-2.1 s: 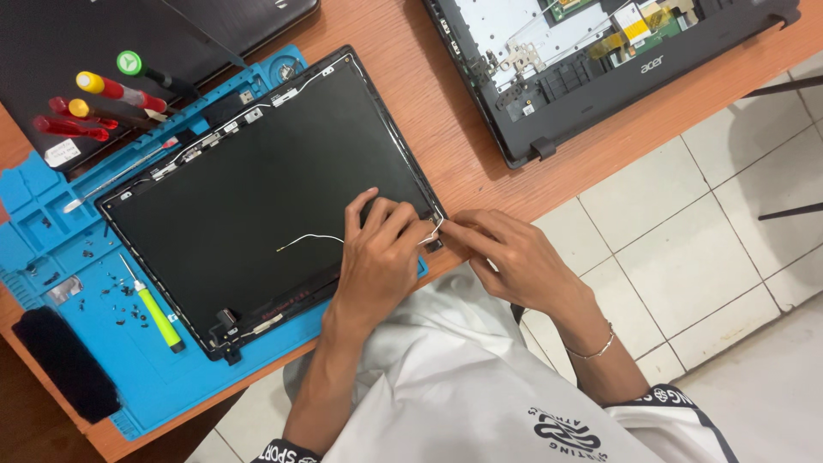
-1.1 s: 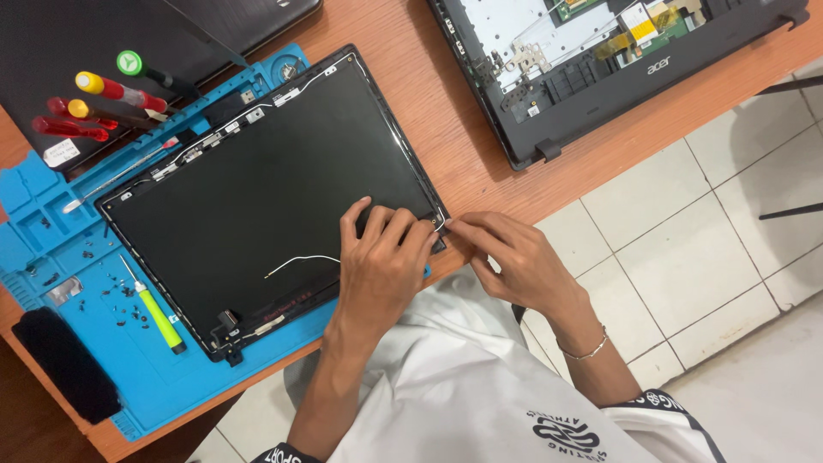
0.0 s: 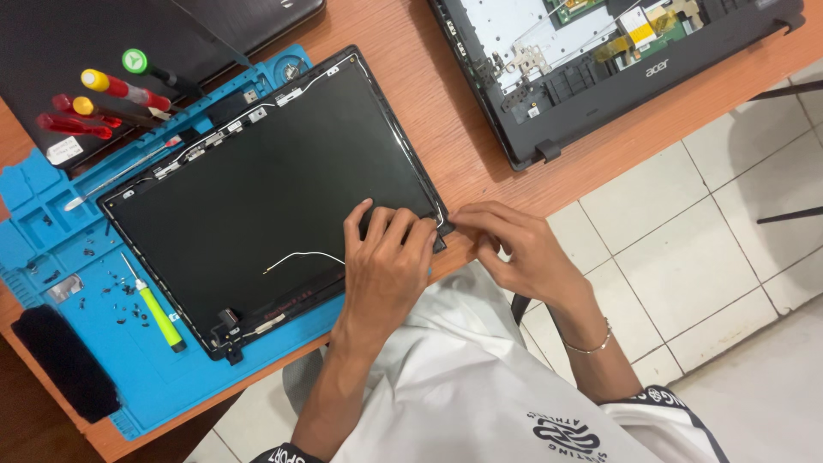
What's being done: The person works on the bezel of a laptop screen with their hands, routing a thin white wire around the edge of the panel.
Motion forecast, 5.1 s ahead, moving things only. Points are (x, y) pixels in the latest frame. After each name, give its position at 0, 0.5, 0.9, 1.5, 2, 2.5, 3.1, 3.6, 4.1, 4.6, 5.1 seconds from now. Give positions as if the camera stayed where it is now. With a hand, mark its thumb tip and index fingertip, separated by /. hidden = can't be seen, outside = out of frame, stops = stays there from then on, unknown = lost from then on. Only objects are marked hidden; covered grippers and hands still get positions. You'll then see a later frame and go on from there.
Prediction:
left hand: (435, 232)/(432, 225) (434, 232)/(431, 225) (435, 233)/(433, 224) (434, 239)/(443, 212) (430, 238)/(443, 213) (437, 227)/(439, 219) (444, 226)/(442, 220) (431, 246)/(442, 222) stops

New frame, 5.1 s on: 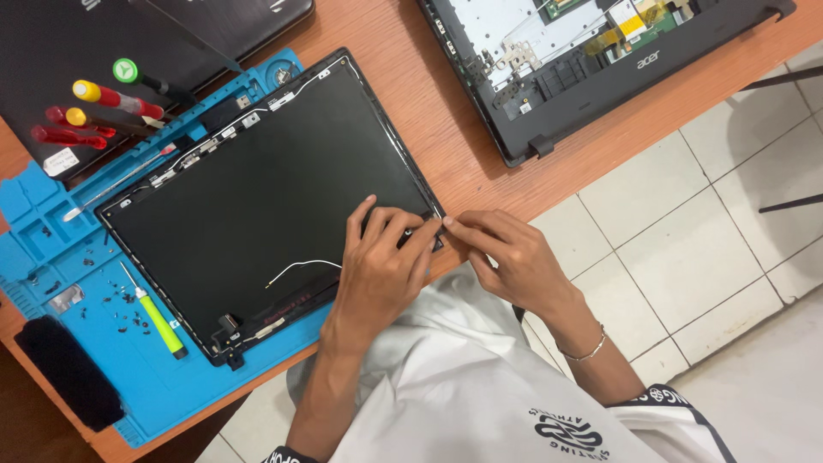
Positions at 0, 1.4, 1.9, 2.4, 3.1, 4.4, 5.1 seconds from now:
left hand: (428, 246)/(436, 221) (424, 218)/(442, 216) (406, 221)/(440, 219) (430, 247)/(430, 230) (425, 229)/(426, 224) (430, 226)/(420, 237) (417, 234)/(407, 242)
right hand: (474, 247)/(450, 221) (465, 221)/(456, 209) (447, 217)/(454, 213) (451, 212)/(458, 211) (455, 215)/(461, 214) (447, 220)/(456, 215) (443, 224)/(463, 217)

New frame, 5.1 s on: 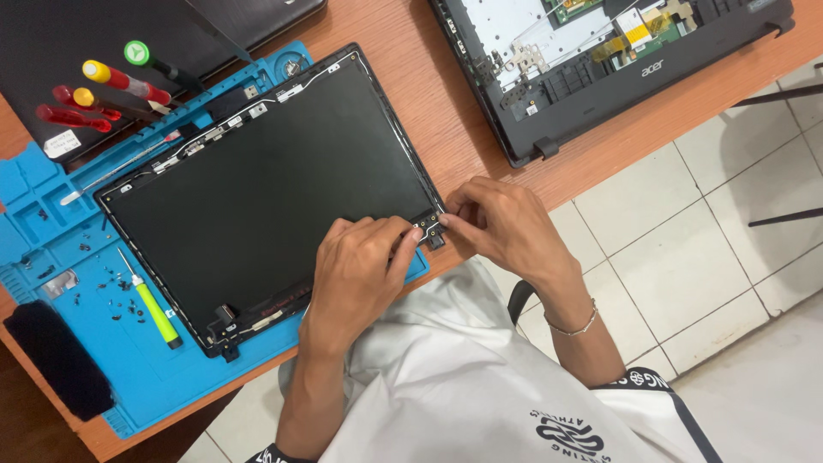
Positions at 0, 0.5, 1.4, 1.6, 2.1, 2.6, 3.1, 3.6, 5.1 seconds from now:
left hand: (418, 231)/(407, 239) (418, 234)/(408, 239) (415, 249)/(413, 242) (414, 239)/(411, 228) (399, 247)/(407, 238) (415, 239)/(409, 234) stops
right hand: (443, 223)/(462, 217) (443, 220)/(459, 215) (441, 219)/(456, 212) (440, 219)/(454, 211) (450, 228)/(439, 220) (455, 229)/(439, 225) (457, 228)/(439, 225) (446, 222)/(433, 227) (465, 226)/(449, 219)

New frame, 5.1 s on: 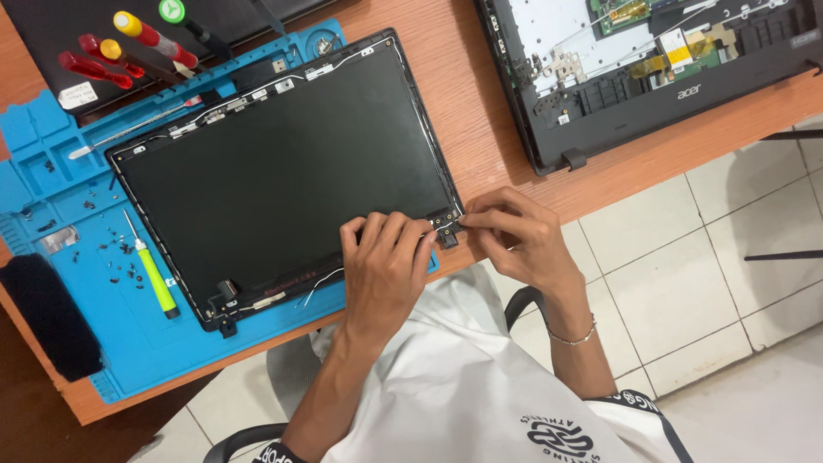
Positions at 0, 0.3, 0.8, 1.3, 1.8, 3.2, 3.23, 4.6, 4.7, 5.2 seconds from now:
thin white wire: (441, 228) (443, 227) (446, 227) (443, 230) (446, 228) (448, 227) (449, 228) (442, 246) (444, 248) (459, 248)
left hand: (434, 235)/(427, 234) (425, 240)/(432, 233) (436, 233)/(436, 233) (437, 246)/(434, 239) (438, 237)/(436, 236) (439, 232)/(436, 230) (439, 232)/(436, 229) (417, 250)/(421, 233) (427, 256)/(431, 235) (432, 257)/(438, 232)
right hand: (481, 228)/(466, 220) (480, 228)/(463, 218) (482, 228)/(466, 218) (484, 227)/(469, 219) (482, 226)/(467, 219) (478, 227)/(466, 218) (475, 226)/(465, 218) (450, 255)/(452, 240) (448, 255)/(453, 241) (465, 249)/(465, 236)

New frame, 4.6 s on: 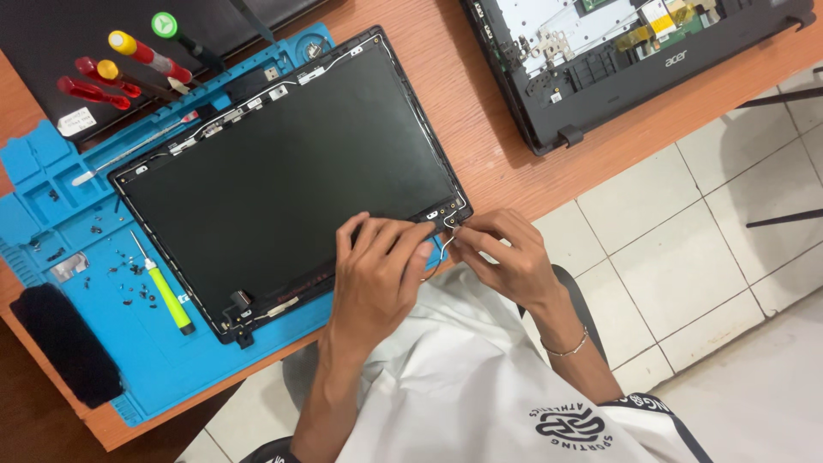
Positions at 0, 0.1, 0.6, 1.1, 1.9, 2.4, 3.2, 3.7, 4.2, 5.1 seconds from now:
left hand: (425, 244)/(428, 227) (436, 249)/(438, 228) (441, 250)/(444, 224) (446, 261)/(453, 220) (416, 242)/(441, 214) (414, 245)/(443, 216) (412, 243)/(440, 217) (429, 248)/(429, 228) (444, 257)/(440, 244) (436, 245)/(432, 249)
right hand: (458, 247)/(459, 231) (456, 246)/(460, 232) (472, 239)/(472, 226) (459, 245)/(466, 225) (463, 247)/(463, 236) (484, 226)/(472, 202) (483, 225)/(468, 207) (479, 222)/(469, 202) (461, 221)/(464, 201) (460, 224)/(466, 203)

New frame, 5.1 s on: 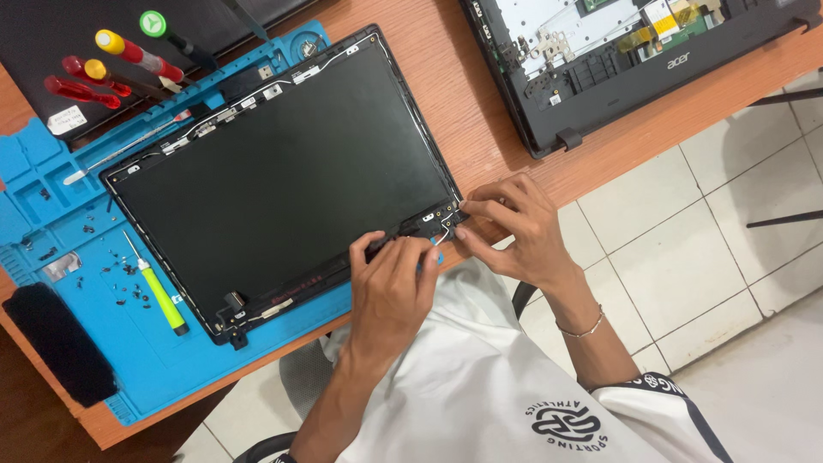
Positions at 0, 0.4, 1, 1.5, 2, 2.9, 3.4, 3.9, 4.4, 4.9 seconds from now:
left hand: (435, 251)/(431, 255) (446, 241)/(439, 241) (437, 239)/(437, 240) (434, 240)/(435, 234) (432, 234)/(437, 224) (424, 232)/(434, 222) (423, 242)/(427, 237) (419, 247)/(414, 238) (435, 251)/(428, 244) (438, 277)/(435, 277)

